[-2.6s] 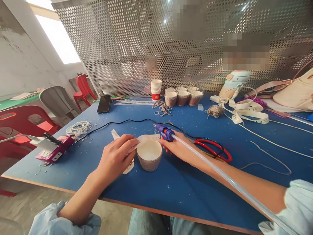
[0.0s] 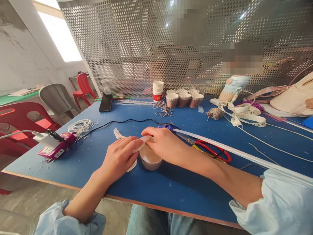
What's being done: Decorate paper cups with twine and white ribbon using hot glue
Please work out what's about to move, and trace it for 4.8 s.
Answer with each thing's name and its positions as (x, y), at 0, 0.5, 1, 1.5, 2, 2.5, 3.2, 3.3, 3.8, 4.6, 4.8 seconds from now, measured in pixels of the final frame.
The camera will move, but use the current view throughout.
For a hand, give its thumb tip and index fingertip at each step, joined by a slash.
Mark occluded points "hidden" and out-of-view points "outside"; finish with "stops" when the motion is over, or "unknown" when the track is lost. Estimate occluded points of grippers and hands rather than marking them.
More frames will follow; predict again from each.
blue hot glue gun: (167, 127) (167, 127) (167, 127) (167, 127) (167, 127) (167, 127) (167, 127) (170, 133) (170, 133) (167, 133) (165, 133)
white printed ribbon: (138, 146) (139, 146) (136, 148) (132, 147) (130, 148) (129, 147) (131, 151) (130, 157) stops
left hand: (136, 146)/(143, 144) (137, 146)/(143, 145) (135, 146)/(141, 144) (137, 151)/(139, 141) (141, 142)/(141, 138) (137, 143)/(138, 139) (140, 142)/(138, 134) (143, 141)/(141, 131) (144, 141)/(145, 131) (151, 138)/(146, 131) (146, 138)/(141, 139)
right hand: (148, 140)/(141, 138) (146, 141)/(141, 141) (163, 140)/(155, 133) (171, 160)/(162, 155) (158, 164)/(155, 169) (158, 163)/(155, 168) (178, 142)/(181, 146) (178, 141)/(179, 137) (168, 140)/(167, 135) (161, 138)/(163, 133) (160, 136)/(161, 133)

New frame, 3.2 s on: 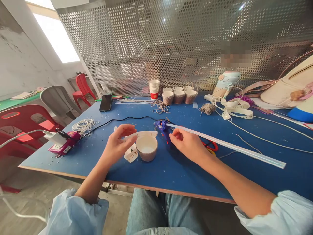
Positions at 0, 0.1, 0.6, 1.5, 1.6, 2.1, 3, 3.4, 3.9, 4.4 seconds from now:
blue hot glue gun: (163, 127) (164, 127) (164, 127) (162, 127) (160, 128) (166, 122) (166, 149) (163, 152) (161, 153) (159, 151)
white printed ribbon: (130, 145) (130, 150) (130, 150) (130, 150) (130, 150) (129, 149) (130, 149) (132, 151) (133, 151) (134, 152)
left hand: (137, 136)/(135, 129) (140, 135)/(139, 127) (141, 136)/(142, 126) (146, 132)/(142, 127) (142, 132)/(138, 134) (138, 143)/(133, 145) (141, 134)/(140, 137) (144, 132)/(142, 137) (145, 130)/(145, 134) (146, 130)/(144, 135)
right hand: (171, 135)/(174, 138) (172, 134)/(172, 131) (163, 134)/(163, 130) (157, 133)/(159, 128) (156, 132)/(158, 128) (163, 128)/(162, 129) (163, 155)/(164, 153) (161, 156)/(165, 156) (159, 156)/(161, 155) (159, 154)/(161, 151)

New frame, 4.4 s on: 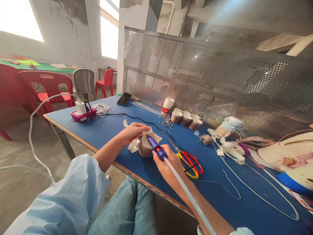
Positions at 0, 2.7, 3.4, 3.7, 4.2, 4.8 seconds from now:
blue hot glue gun: (156, 148) (162, 142) (167, 144) (165, 143) (166, 145) (172, 148)
left hand: (153, 128)/(150, 132) (151, 128)/(149, 132) (151, 128)/(147, 133) (152, 128)/(148, 133) (151, 128)/(147, 133) (147, 131)/(142, 134)
right hand: (155, 152)/(157, 151) (156, 145)/(158, 153) (163, 147)/(160, 154) (160, 146)/(158, 152) (161, 148)/(160, 158) (168, 152)/(168, 154)

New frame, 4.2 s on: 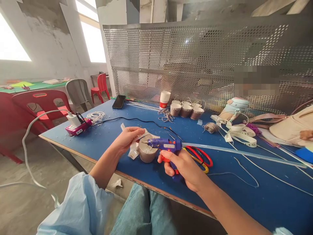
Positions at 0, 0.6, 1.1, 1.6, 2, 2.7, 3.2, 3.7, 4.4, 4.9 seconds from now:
blue hot glue gun: (166, 145) (176, 146) (175, 143) hidden hidden (180, 146) stops
left hand: (148, 130)/(145, 135) (143, 133)/(140, 138) (139, 137)/(135, 140) (139, 136)/(136, 139) (139, 137)/(135, 140) (140, 138)/(136, 141) (140, 138)/(137, 141) (141, 137)/(138, 141) (136, 140)/(134, 143) (139, 138)/(139, 141)
right hand: (161, 150)/(161, 160) (171, 150)/(171, 153) (178, 157)/(180, 152) (152, 137)/(148, 129) (146, 137)/(144, 136) (144, 137)/(143, 138) (144, 140)/(144, 139) (154, 140)/(150, 136) (163, 151)/(163, 149) (153, 135)/(154, 144)

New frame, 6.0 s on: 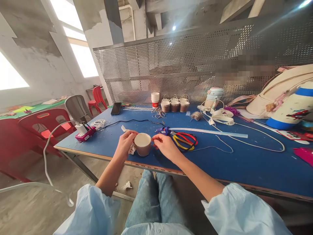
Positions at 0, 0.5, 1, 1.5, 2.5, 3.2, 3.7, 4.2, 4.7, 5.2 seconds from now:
blue hot glue gun: (165, 131) (165, 131) (165, 132) (169, 133) (165, 122) (154, 117) (146, 119) (149, 122) (149, 126) (149, 125)
twine-wrapped paper cup: (143, 144) (143, 144) (143, 140) (145, 139) (144, 141) (147, 142) (148, 141) (149, 142) stops
white printed ribbon: (133, 144) (131, 135) (131, 135) (131, 135) (131, 136) (136, 132) (138, 131) stops
left hand: (137, 134)/(138, 135) (132, 144)/(132, 147) (146, 147)/(138, 138) (148, 148)/(138, 137) (134, 140)/(134, 129) (142, 130)/(143, 130) (146, 129)/(143, 127) (145, 133)/(146, 132) (147, 131)/(148, 132) (147, 133)/(149, 134)
right hand: (155, 141)/(152, 141) (172, 137)/(173, 133) (163, 135)/(164, 136) (164, 135)/(163, 134) (165, 130)/(166, 135) (162, 130)/(165, 133) (157, 133)/(157, 135) (159, 136)/(160, 137) (157, 142)/(159, 137) (156, 143)/(157, 138)

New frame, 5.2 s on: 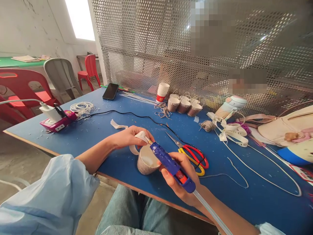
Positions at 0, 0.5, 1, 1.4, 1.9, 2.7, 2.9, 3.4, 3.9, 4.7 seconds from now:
blue hot glue gun: (171, 167) (177, 162) (168, 164) (166, 164) (163, 167) (162, 171) (161, 173) (163, 173) (164, 177) (164, 180)
left hand: (149, 145)/(151, 144) (147, 146)/(149, 145) (146, 147)/(150, 145) (147, 146)/(150, 144) (147, 147)/(149, 146) (149, 148)/(149, 146) (148, 147)/(150, 146) (145, 137)/(149, 137) (152, 143)/(147, 142) (145, 167)/(150, 154)
right hand: (163, 170)/(164, 159) (171, 167)/(173, 167) (163, 167)/(166, 167) (162, 166)/(165, 166) (161, 170)/(161, 169) (162, 172)/(162, 171) (162, 172)/(162, 172) (163, 174)/(163, 172) (165, 179)/(164, 176) (167, 177)/(165, 179)

